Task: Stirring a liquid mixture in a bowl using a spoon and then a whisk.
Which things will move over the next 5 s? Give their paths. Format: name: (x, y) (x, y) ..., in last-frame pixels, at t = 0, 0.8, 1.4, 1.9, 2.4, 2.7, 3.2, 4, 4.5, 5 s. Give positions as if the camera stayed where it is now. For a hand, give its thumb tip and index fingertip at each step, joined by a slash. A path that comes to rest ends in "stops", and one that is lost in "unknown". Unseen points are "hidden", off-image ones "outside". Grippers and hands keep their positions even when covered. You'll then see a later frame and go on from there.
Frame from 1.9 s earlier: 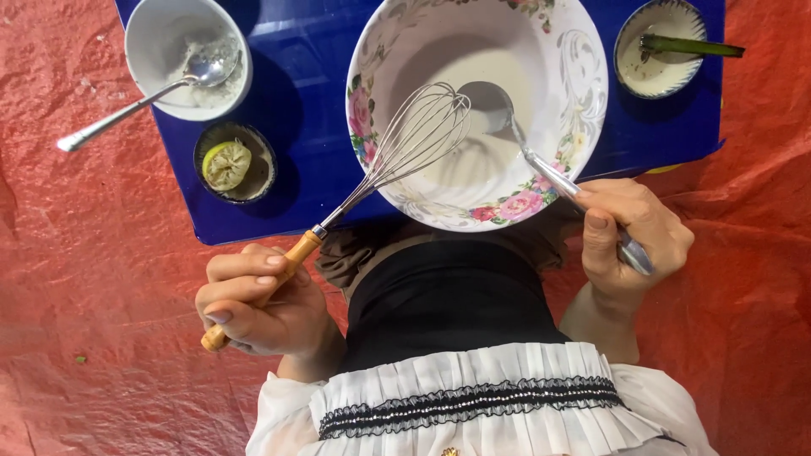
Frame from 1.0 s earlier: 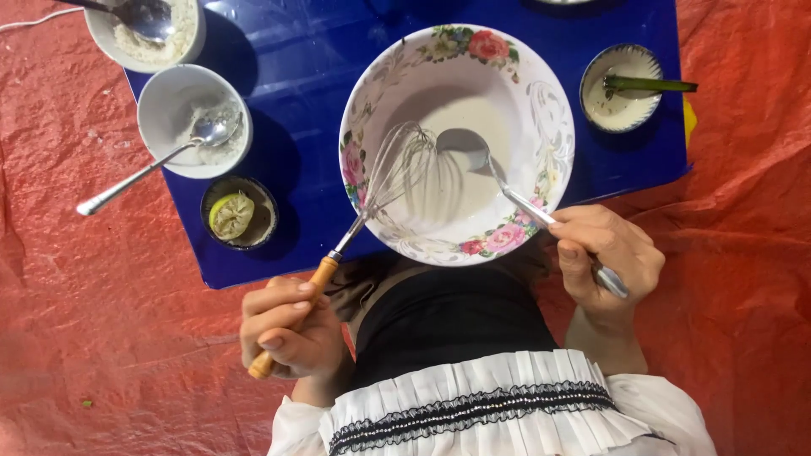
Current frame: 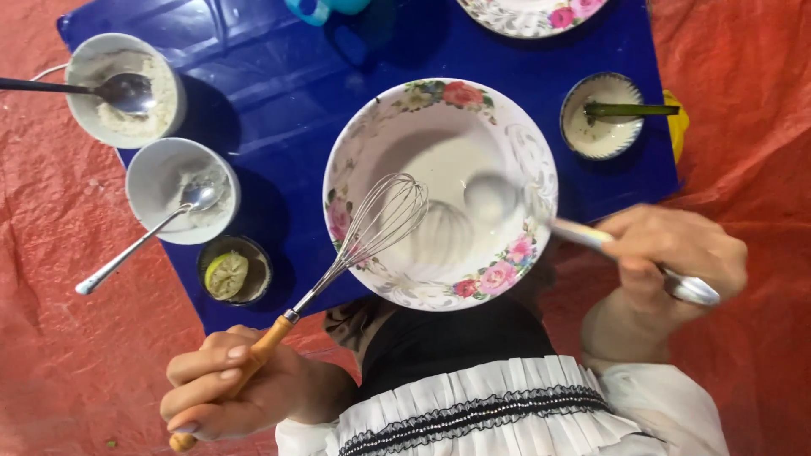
wire whisk with wooden handle: (323, 284) (305, 271) (309, 271) (309, 258) (317, 252) (312, 251) stops
metal ladle spoon: (573, 231) (492, 222) (476, 228) (482, 211) (523, 195) (495, 252) (460, 224) (466, 249) (473, 215) (517, 208)
left hand: (178, 428)/(224, 384) (134, 423)/(194, 371) (136, 414)/(195, 361) (149, 412)/(202, 356) (161, 399)/(213, 348) (162, 401)/(213, 348) (158, 408)/(211, 355) (157, 408)/(210, 356) (159, 411)/(211, 356) (166, 402)/(218, 355)
right hand: (628, 261)/(611, 254) (501, 272)/(504, 247) (493, 278)/(495, 253) (508, 260)/(504, 245) (550, 238)/(543, 230) (537, 306)/(526, 275) (471, 282)/(465, 249) (503, 293)/(490, 263) (489, 261)/(483, 223) (532, 258)/(531, 229)

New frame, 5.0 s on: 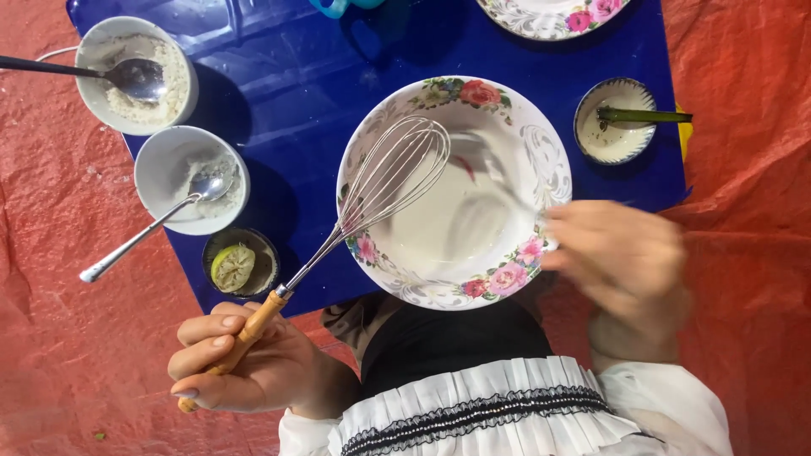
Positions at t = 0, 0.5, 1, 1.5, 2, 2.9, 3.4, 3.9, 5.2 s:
metal ladle spoon: (532, 213) (552, 242) (560, 251) (479, 245) (463, 246) (527, 267) (512, 210) (514, 280) (493, 266)
left hand: (178, 396)/(229, 350) (192, 392)/(236, 343) (183, 377)/(230, 337) (183, 391)/(226, 348) (175, 421)/(220, 371) (182, 405)/(228, 354) (182, 419)/(229, 365) (171, 419)/(220, 367) (193, 425)/(225, 375)
right hand: (546, 263)/(546, 234) (571, 315)/(569, 274) (595, 311)/(583, 278) (470, 306)/(477, 266) (480, 326)/(487, 302) (602, 309)/(560, 277) (519, 260)/(524, 229) (551, 342)/(536, 300) (532, 333)/(512, 285)

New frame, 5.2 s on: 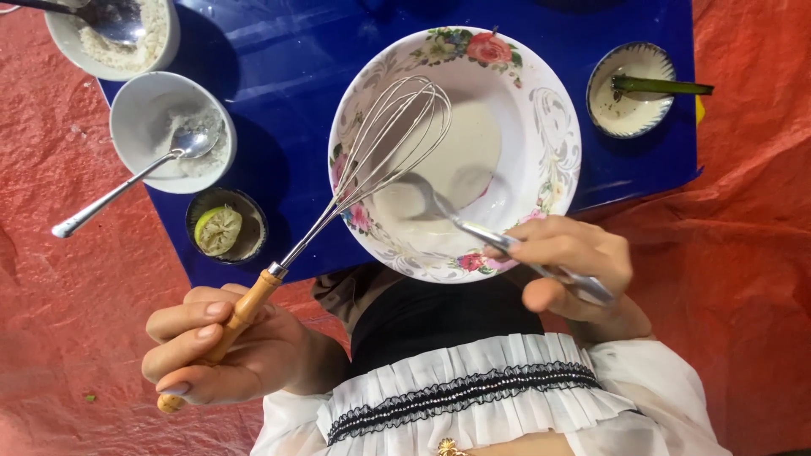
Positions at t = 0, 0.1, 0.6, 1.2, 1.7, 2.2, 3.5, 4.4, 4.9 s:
wire whisk with wooden handle: (316, 228) (306, 230) (305, 227) (336, 208) (342, 198) (332, 203) stops
metal ladle spoon: (492, 237) (526, 226) (513, 181) (576, 248) (578, 193) (567, 192) stops
left hand: (165, 388)/(202, 339) (158, 394)/(199, 340) (162, 391)/(201, 342) (198, 310)/(235, 282) (192, 281)/(168, 254) outside outside/(494, 454) (334, 322)/(346, 344) (355, 291)/(346, 278)
right hand: (529, 308)/(511, 258) (564, 295)/(550, 251) (509, 236)/(515, 203) (615, 317)/(602, 274) (628, 242)/(610, 219) (618, 248)/(605, 221) (611, 243)/(602, 220) (617, 240)/(608, 216) (622, 240)/(617, 216)

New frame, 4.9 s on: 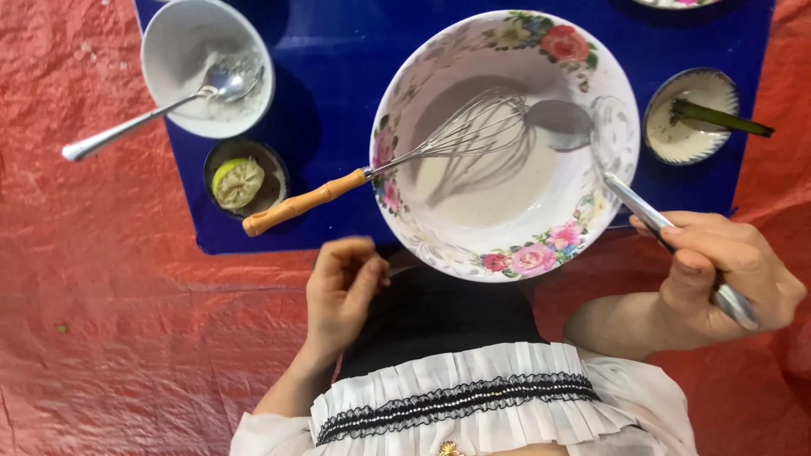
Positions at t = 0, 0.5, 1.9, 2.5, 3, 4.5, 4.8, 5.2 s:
wire whisk with wooden handle: (393, 162) (416, 171) (374, 208) (376, 209) (380, 215) (385, 195) (394, 211) (358, 221)
metal ladle spoon: (631, 199) (639, 201) (526, 208) (521, 205) (579, 202) (615, 224) (592, 202) (516, 209)
left hand: (376, 263)/(368, 249) (292, 235)/(318, 233) (168, 367)/(205, 334) (167, 368)/(212, 328) (163, 359)/(212, 330) (202, 356)/(230, 322) (250, 382)/(269, 338) (231, 380)/(255, 354)
right hand: (690, 257)/(677, 232) (682, 275)/(665, 231) (543, 269)/(542, 234) (542, 277)/(527, 263) (587, 285)/(573, 259) (611, 321)/(620, 279) (553, 276)/(577, 254) (510, 271)/(528, 253)

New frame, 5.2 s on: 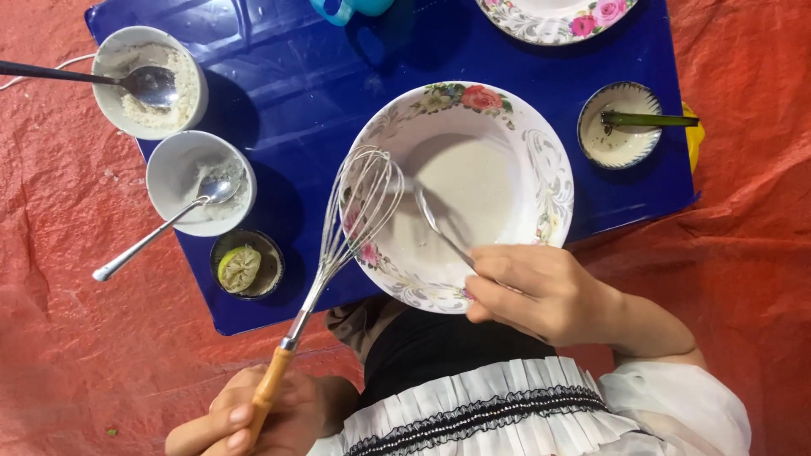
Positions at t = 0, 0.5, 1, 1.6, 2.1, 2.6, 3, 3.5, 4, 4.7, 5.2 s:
wire whisk with wooden handle: (316, 291) (313, 287) (322, 285) (322, 296) (333, 290) (319, 290) (315, 295) (318, 289) (310, 297) (326, 291) (332, 281)
metal ladle spoon: (456, 248) (448, 237) (510, 227) (476, 234) (522, 289) (512, 243) (451, 224) (544, 287) (474, 198) (569, 269) (571, 196)
left hand: (235, 454)/(254, 426) (236, 432)/(239, 433) (221, 435)/(249, 428) outside/(248, 433) outside/(252, 426) outside/(241, 440) outside/(241, 436) outside/(238, 432) outside/(240, 441) outside/(250, 431) (237, 405)/(259, 375)
right hand: (465, 304)/(474, 285) (483, 302)/(471, 284) (528, 290)/(520, 277) (493, 303)/(497, 296) (496, 393)/(539, 359) (482, 323)/(509, 279) (456, 287)/(464, 255) (581, 369)/(568, 324) (482, 253)/(491, 229) (604, 354)/(595, 310) (625, 229)/(613, 209)

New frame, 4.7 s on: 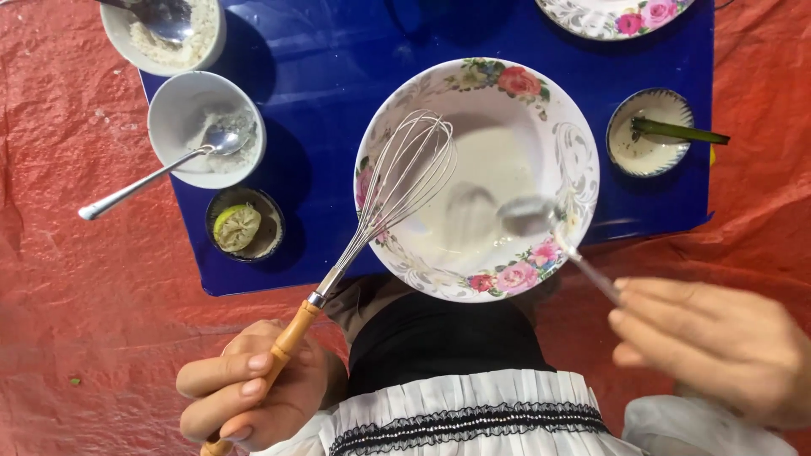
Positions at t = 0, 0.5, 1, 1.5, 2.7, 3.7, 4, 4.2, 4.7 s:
wire whisk with wooden handle: (343, 263) (350, 254) (372, 285) (375, 303) (402, 304) (395, 308) (415, 303) (400, 291) (425, 299)
metal ladle spoon: (593, 275) (610, 202) (565, 191) (576, 187) (579, 186) (593, 189) (571, 194) (574, 176) (546, 195)
left hand: (224, 428)/(251, 396) (240, 368)/(263, 340) (260, 356)/(295, 338) (279, 389)/(319, 359) (328, 417)/(366, 369) (311, 419)/(348, 378) (340, 412)/(374, 372) (323, 400)/(357, 356) (357, 408)/(386, 370)
right hand: (616, 364)/(616, 320) (665, 242)/(649, 221) (635, 210)/(608, 196) (659, 190)/(626, 195) (629, 201)/(617, 199) (638, 196)/(635, 190) (614, 202)/(607, 198) (607, 186)/(604, 189) (571, 211)/(572, 196)

